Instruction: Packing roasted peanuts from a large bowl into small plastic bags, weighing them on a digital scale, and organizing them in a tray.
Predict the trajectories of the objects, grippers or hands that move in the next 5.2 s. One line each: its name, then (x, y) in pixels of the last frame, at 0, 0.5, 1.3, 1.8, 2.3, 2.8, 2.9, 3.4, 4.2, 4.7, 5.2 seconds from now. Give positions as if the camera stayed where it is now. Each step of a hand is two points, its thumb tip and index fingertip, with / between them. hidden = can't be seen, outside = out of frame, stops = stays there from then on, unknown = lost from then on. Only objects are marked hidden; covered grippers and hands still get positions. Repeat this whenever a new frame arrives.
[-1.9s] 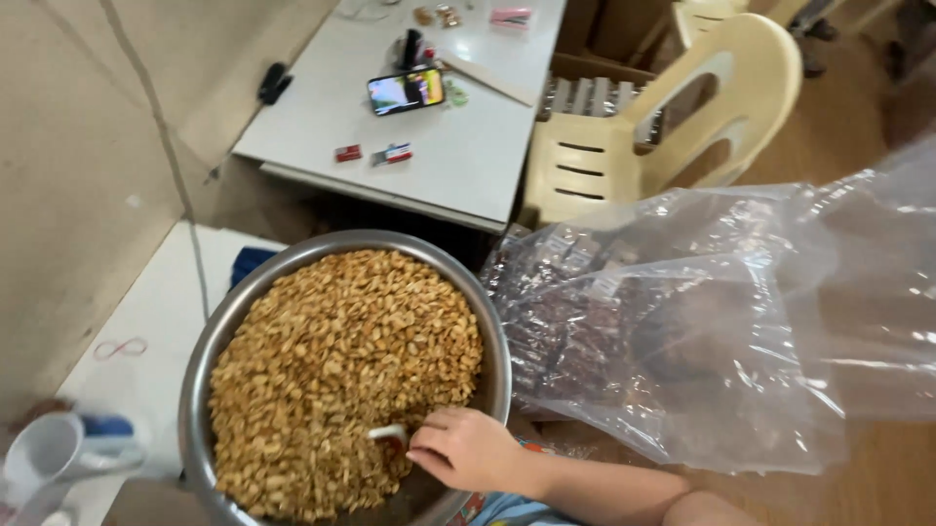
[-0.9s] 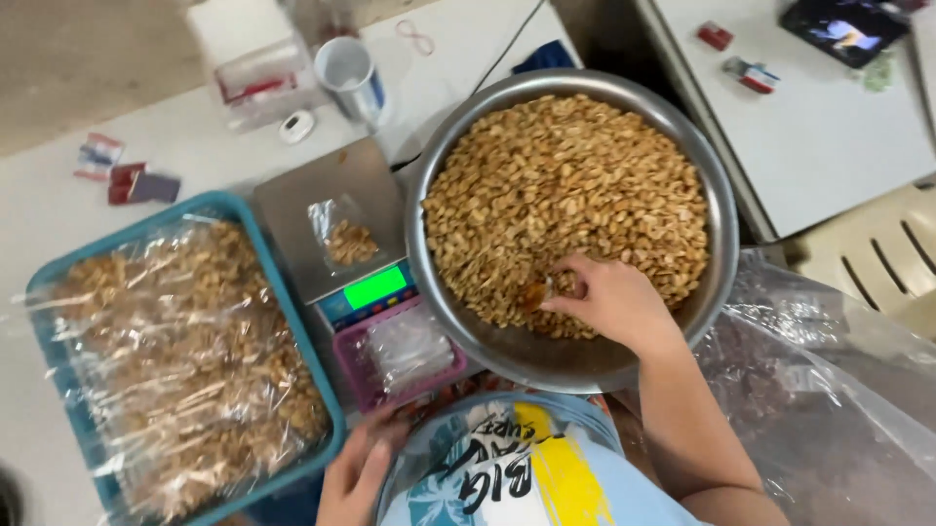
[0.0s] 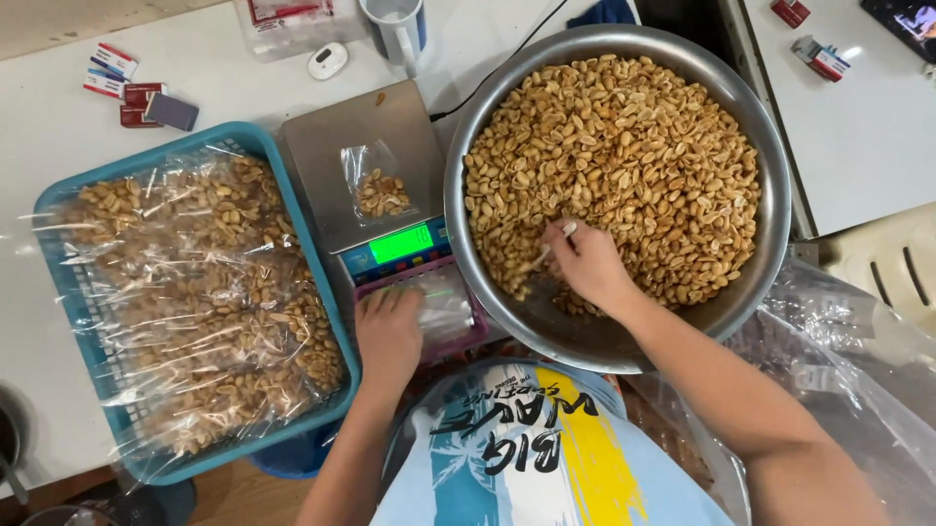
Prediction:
white plastic spoon: (551, 247) (584, 250) (562, 252) (619, 256) (676, 230) (545, 270) (535, 275) (542, 269) (551, 285) (602, 248) (579, 257)
small clear peanut bag: (377, 187) (377, 187) (377, 187) (377, 187) (377, 187) (327, 149) (329, 149) (391, 195) (380, 189) stops
small clear peanut bag: (439, 302) (450, 281) (437, 286) (534, 280) (540, 253) (379, 193) (379, 193) (419, 219) (402, 241) (526, 278) (468, 249)
left hand: (415, 302)/(419, 305) (453, 285)/(446, 276) (431, 290)/(431, 288) (521, 276)/(519, 267) (532, 250)/(535, 242) (340, 158)/(338, 145) (322, 156)/(286, 138) (429, 242)/(375, 194) (425, 261)/(383, 213) (540, 311)/(529, 242) (386, 168)/(390, 173)
right hand: (553, 235)/(551, 251) (622, 229)/(605, 238) (595, 234)/(579, 242) (656, 251)/(637, 254) (698, 283)/(688, 276) (547, 275)/(545, 269) (541, 276)/(538, 269) (545, 274)/(544, 272) (564, 273)/(558, 277) (628, 272)/(616, 267) (600, 275)/(591, 268)

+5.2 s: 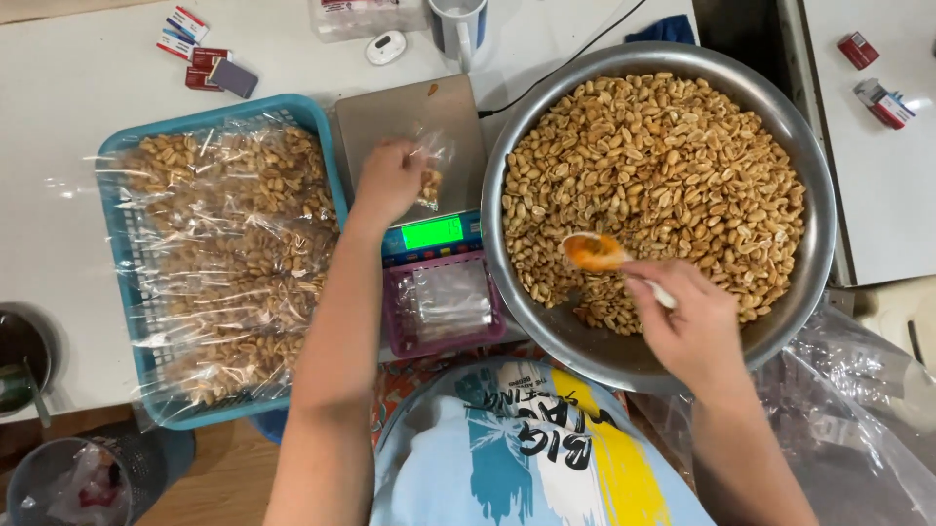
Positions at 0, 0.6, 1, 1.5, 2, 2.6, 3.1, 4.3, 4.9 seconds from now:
white plastic spoon: (614, 262) (574, 288) (645, 261) (679, 242) (588, 272) (601, 301) (620, 319) (603, 285) (585, 267)
small clear peanut bag: (426, 175) (409, 150) (515, 238) (547, 261) (423, 183) (423, 183) (423, 183) (367, 134) (176, 149)
small clear peanut bag: (503, 240) (426, 185) (426, 185) (426, 185) (376, 135) (559, 246) (591, 284) (427, 186) (427, 186)
left hand: (433, 152)/(435, 157) (383, 150)/(383, 135) (527, 279)/(501, 197) (542, 255)/(551, 230) (373, 135)/(370, 114) (560, 259)/(555, 221) (590, 284)/(605, 273) (339, 134)/(347, 124) (193, 156)/(173, 158)
right hand: (633, 282)/(624, 274) (595, 280)/(585, 280) (683, 263)/(666, 256) (702, 286)/(693, 281) (604, 288)/(596, 284) (604, 292)/(598, 280) (625, 304)/(605, 284) (609, 290)/(602, 250) (600, 289)/(593, 270)

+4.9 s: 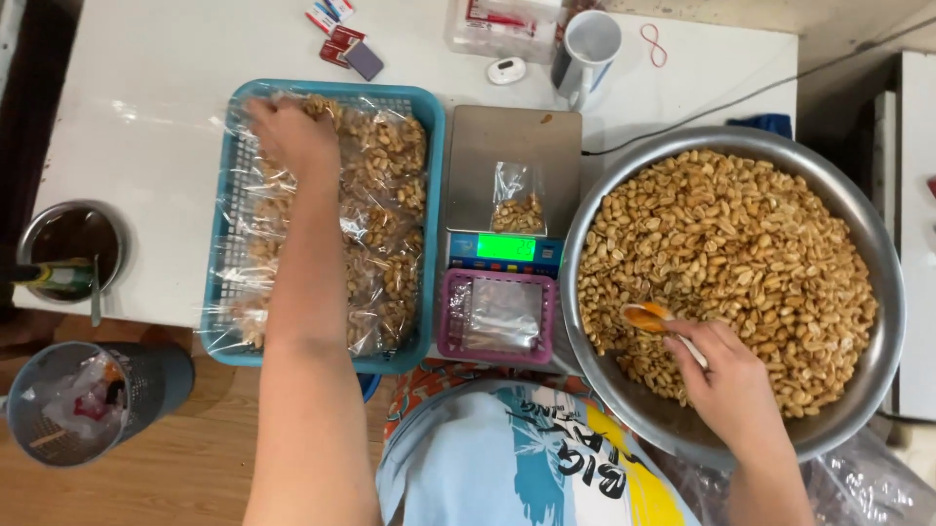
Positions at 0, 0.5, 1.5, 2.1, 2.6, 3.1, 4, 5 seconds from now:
white plastic spoon: (661, 324) (660, 347) (651, 315) (731, 324) (796, 328) (767, 317) (637, 330) (645, 305)
small clear peanut bag: (515, 206) (515, 206) (515, 206) (515, 206) (515, 206) (469, 140) hidden hidden
small clear peanut bag: hidden hidden (524, 315) (628, 320) (658, 316) (510, 223) stops
left hand: (315, 124)/(299, 121) (516, 299)/(514, 307) (512, 314)/(510, 319) (624, 329)/(622, 305) (685, 321)/(693, 305) (483, 143)/(472, 135) (444, 190)/(444, 185) (517, 329)/(507, 320)
right hand: (672, 349)/(667, 329) (662, 339)/(666, 352) (677, 309)/(665, 306) (767, 325)/(745, 320) (799, 366)/(789, 359) (786, 345)/(780, 334) (656, 323)/(652, 326) (669, 303)/(656, 300)

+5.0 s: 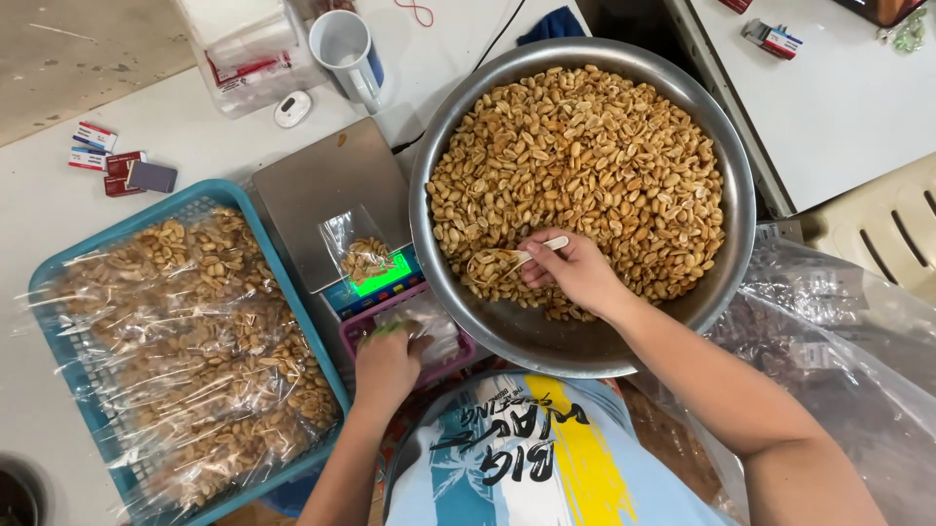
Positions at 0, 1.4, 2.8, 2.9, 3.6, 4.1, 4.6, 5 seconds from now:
white plastic spoon: (515, 259) (563, 277) (559, 248) (531, 274) (528, 277) (561, 243) (505, 297) (542, 266)
small clear peanut bag: (361, 251) (361, 251) (361, 251) (329, 228) (318, 240) (327, 248) stops
small clear peanut bag: (417, 327) (502, 317) (336, 234) (356, 250) (365, 245) (502, 282) (342, 273) (383, 287)
left hand: (429, 339)/(417, 335) (520, 292)/(528, 280) (338, 233)/(342, 238) (333, 222)/(317, 226) (379, 257)/(324, 222) (510, 312)/(497, 249) (364, 281)/(324, 247) (419, 304)/(377, 258)
right hand: (532, 246)/(523, 248) (575, 265)/(568, 269) (578, 261)/(568, 256) (543, 278)/(536, 272) (548, 261)/(538, 261) (593, 266)/(579, 264) (509, 294)/(507, 290) (566, 248)/(553, 251)

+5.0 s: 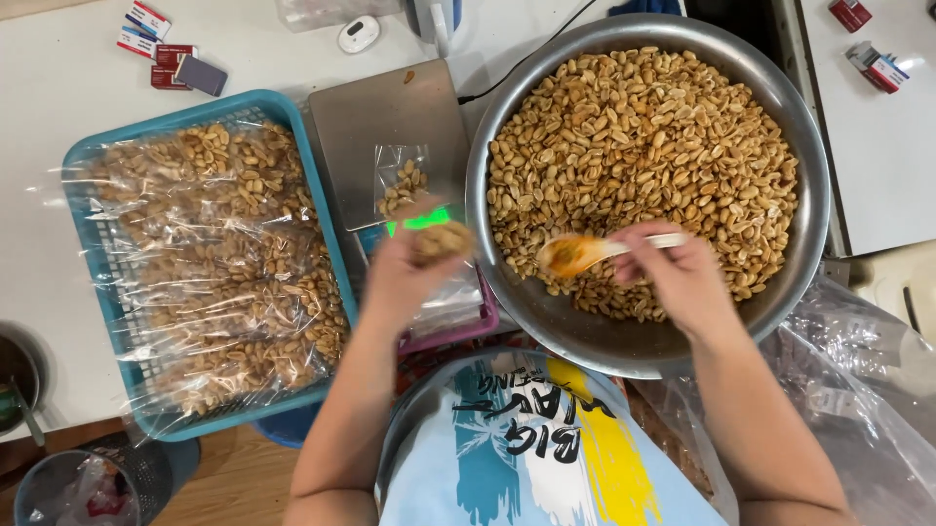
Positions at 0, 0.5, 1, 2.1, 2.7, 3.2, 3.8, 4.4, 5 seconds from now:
white plastic spoon: (604, 251) (642, 226) (620, 232) (579, 274) (573, 247) (586, 248) (599, 254) (588, 266) hidden
small clear peanut bag: (404, 183) (404, 183) (319, 131) hidden hidden hidden hidden hidden hidden
small clear peanut bag: (439, 238) (544, 263) (405, 177) stops
small clear peanut bag: hidden hidden hidden hidden hidden hidden (449, 281) (448, 280) (482, 308)
left hand: (474, 262)/(440, 206) (547, 275)/(550, 236) (304, 132)/(303, 106) (431, 296)/(439, 282) (440, 303)/(439, 275) (440, 308)/(448, 302) (440, 287)/(440, 279) (437, 286)/(439, 278) (471, 304)/(469, 310)
right hand: (635, 238)/(619, 239) (661, 263)/(654, 252) (643, 258)/(635, 248) (576, 255)/(585, 274) (582, 231)/(570, 235) (614, 240)/(597, 241) (626, 243)/(613, 243) (594, 266)/(589, 264) (523, 287)/(524, 261)

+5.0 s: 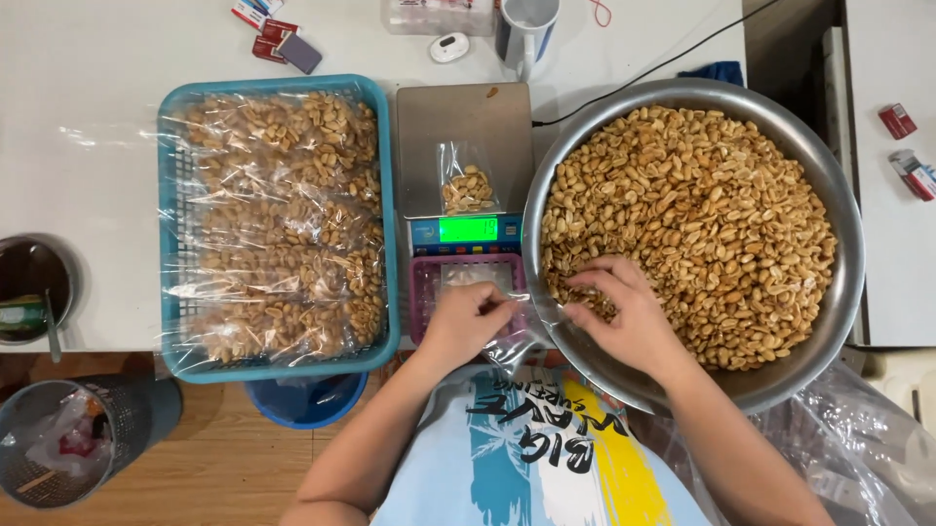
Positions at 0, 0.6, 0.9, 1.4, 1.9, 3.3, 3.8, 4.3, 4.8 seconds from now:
white plastic spoon: hidden hidden hidden (598, 280) (613, 259) (666, 306) (723, 275) (653, 279) (636, 314)
small clear peanut bag: (467, 184) (467, 184) (467, 184) (467, 184) (467, 184) (467, 184) (454, 167) (219, 142) (211, 164)
small clear peanut bag: (522, 320) (540, 308) (537, 307) (481, 299) (483, 296) (616, 298) (484, 193) (445, 183) (445, 183)
left hand: (514, 314)/(509, 319) (524, 313)/(523, 310) (530, 309)/(532, 312) (478, 298)/(493, 304) (477, 294)/(486, 299) (608, 304)/(608, 282) (485, 171)/(492, 176) (184, 144)/(172, 146) (244, 163)/(221, 155)
right hand: (566, 308)/(571, 284) (586, 279)/(583, 289) (565, 286)/(569, 287) (594, 288)/(592, 281) (593, 261)/(594, 280) (670, 304)/(656, 299) (743, 302)/(736, 282) (668, 294)/(659, 283) (638, 298)/(650, 312)

